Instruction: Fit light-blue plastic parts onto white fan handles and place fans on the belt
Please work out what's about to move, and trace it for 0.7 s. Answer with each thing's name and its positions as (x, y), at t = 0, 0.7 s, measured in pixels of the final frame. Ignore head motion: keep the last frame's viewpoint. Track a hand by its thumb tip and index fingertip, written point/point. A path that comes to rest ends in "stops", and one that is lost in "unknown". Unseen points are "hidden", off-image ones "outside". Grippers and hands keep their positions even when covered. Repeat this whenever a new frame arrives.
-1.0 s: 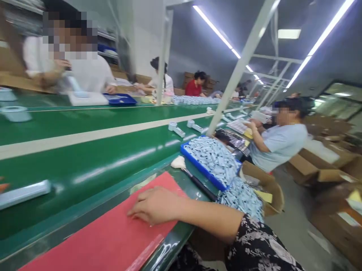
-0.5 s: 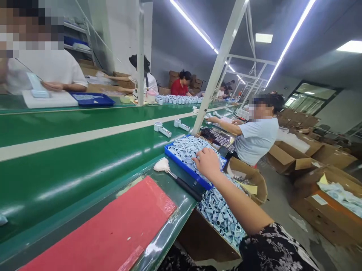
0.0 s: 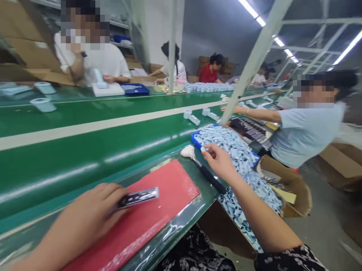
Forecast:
white handheld fan: (131, 200) (131, 209)
light-blue plastic cover piece: (204, 151) (137, 203)
right hand: (203, 153)/(201, 149) (141, 199)/(139, 198)

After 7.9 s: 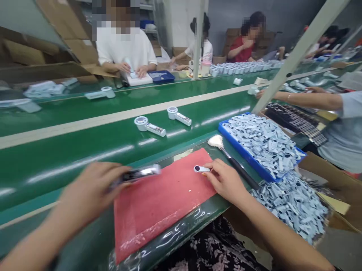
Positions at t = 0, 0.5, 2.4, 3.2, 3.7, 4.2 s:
white handheld fan: (131, 175) (164, 188) (177, 194) (154, 158) (134, 128) (134, 128)
light-blue plastic cover piece: (202, 169) (174, 184) (184, 193) (156, 156) (135, 128) (135, 128)
light-blue plastic cover piece: hidden hidden hidden (259, 124) (212, 156) (198, 163)
left hand: (139, 183)/(142, 175) (173, 189)/(172, 178) unknown
right hand: (205, 172)/(201, 170) (178, 183)/(177, 181) (184, 192)/(181, 175) (257, 123)/(254, 125) (220, 157)/(216, 153) (200, 169)/(202, 167)

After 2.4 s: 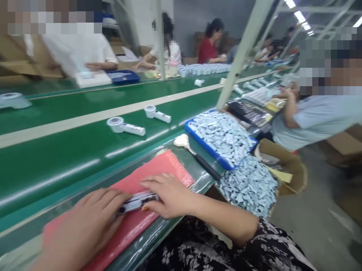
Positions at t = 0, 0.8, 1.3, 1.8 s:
white handheld fan: (130, 205) (89, 171) (51, 140) (51, 140)
light-blue plastic cover piece: (135, 202) (91, 169) (54, 140) (54, 140)
light-blue plastic cover piece: hidden (220, 120) (167, 158) (153, 167)
right hand: (147, 199)/(143, 182) (217, 120)/(216, 122) (172, 158)/(171, 154) (155, 174)/(160, 171)

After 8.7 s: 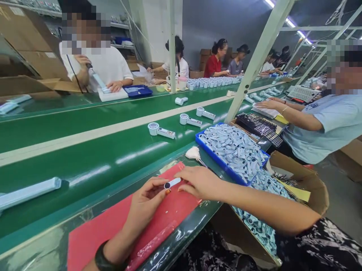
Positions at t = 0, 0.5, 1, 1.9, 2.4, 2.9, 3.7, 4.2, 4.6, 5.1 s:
white handheld fan: (25, 195) outside (36, 212) (141, 228) (155, 224) (151, 210) (132, 146) stops
white handheld fan: hidden hidden hidden hidden hidden hidden hidden (21, 217) (139, 226) (138, 219)
light-blue plastic cover piece: (173, 183) (161, 213) (164, 194) (153, 221) (160, 222) (149, 213) (134, 147) stops
light-blue plastic cover piece: hidden hidden hidden hidden hidden hidden (175, 187) (174, 196) (161, 202) (160, 202)
left hand: (168, 189)/(168, 184) (30, 168)/(38, 179) (71, 212)/(65, 205) (150, 225)/(151, 219) (147, 222)/(150, 211) (136, 212)/(144, 208) unknown
right hand: (178, 190)/(172, 181) (171, 208)/(166, 208) (173, 193)/(168, 192) (154, 217)/(152, 201) (155, 222)/(150, 209) (202, 172)/(202, 160) (176, 185)/(176, 188) (180, 199)/(181, 198) (166, 203)/(167, 203) (164, 202)/(167, 206)

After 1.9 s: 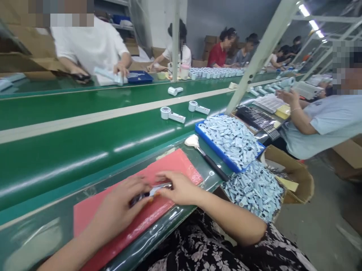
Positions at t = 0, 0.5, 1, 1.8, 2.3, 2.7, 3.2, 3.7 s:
white handheld fan: (144, 196) (156, 195) (153, 185) (136, 127) stops
white handheld fan: hidden hidden hidden hidden (38, 179) (145, 189) (144, 185) (156, 194)
light-blue plastic cover piece: (155, 190) (161, 193) (151, 186) (137, 128) stops
light-blue plastic cover piece: hidden hidden hidden (175, 169) (174, 177) (161, 179) (161, 180) (161, 189)
left hand: (152, 196)/(153, 193) (148, 195)/(151, 188) (138, 187)/(146, 185) unknown
right hand: (155, 192)/(153, 178) (156, 195)/(151, 185) (200, 156)/(201, 146) (176, 167)/(176, 170) (179, 179)/(179, 179) (167, 181)/(167, 181) (164, 180)/(166, 183) (162, 193)/(157, 184)

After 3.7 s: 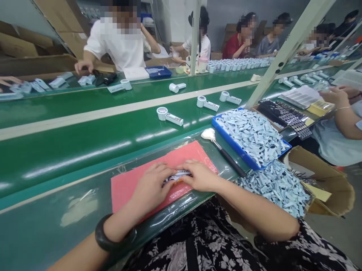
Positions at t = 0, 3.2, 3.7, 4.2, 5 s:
white handheld fan: (174, 177) (165, 109) stops
white handheld fan: hidden (183, 135) hidden hidden (189, 146)
left hand: (174, 179)/(178, 174) (161, 124)/(172, 125) unknown
right hand: (178, 179)/(174, 171) (192, 121)/(179, 109) (278, 70)/(282, 69) (273, 66)/(272, 70) (196, 144)/(194, 147)

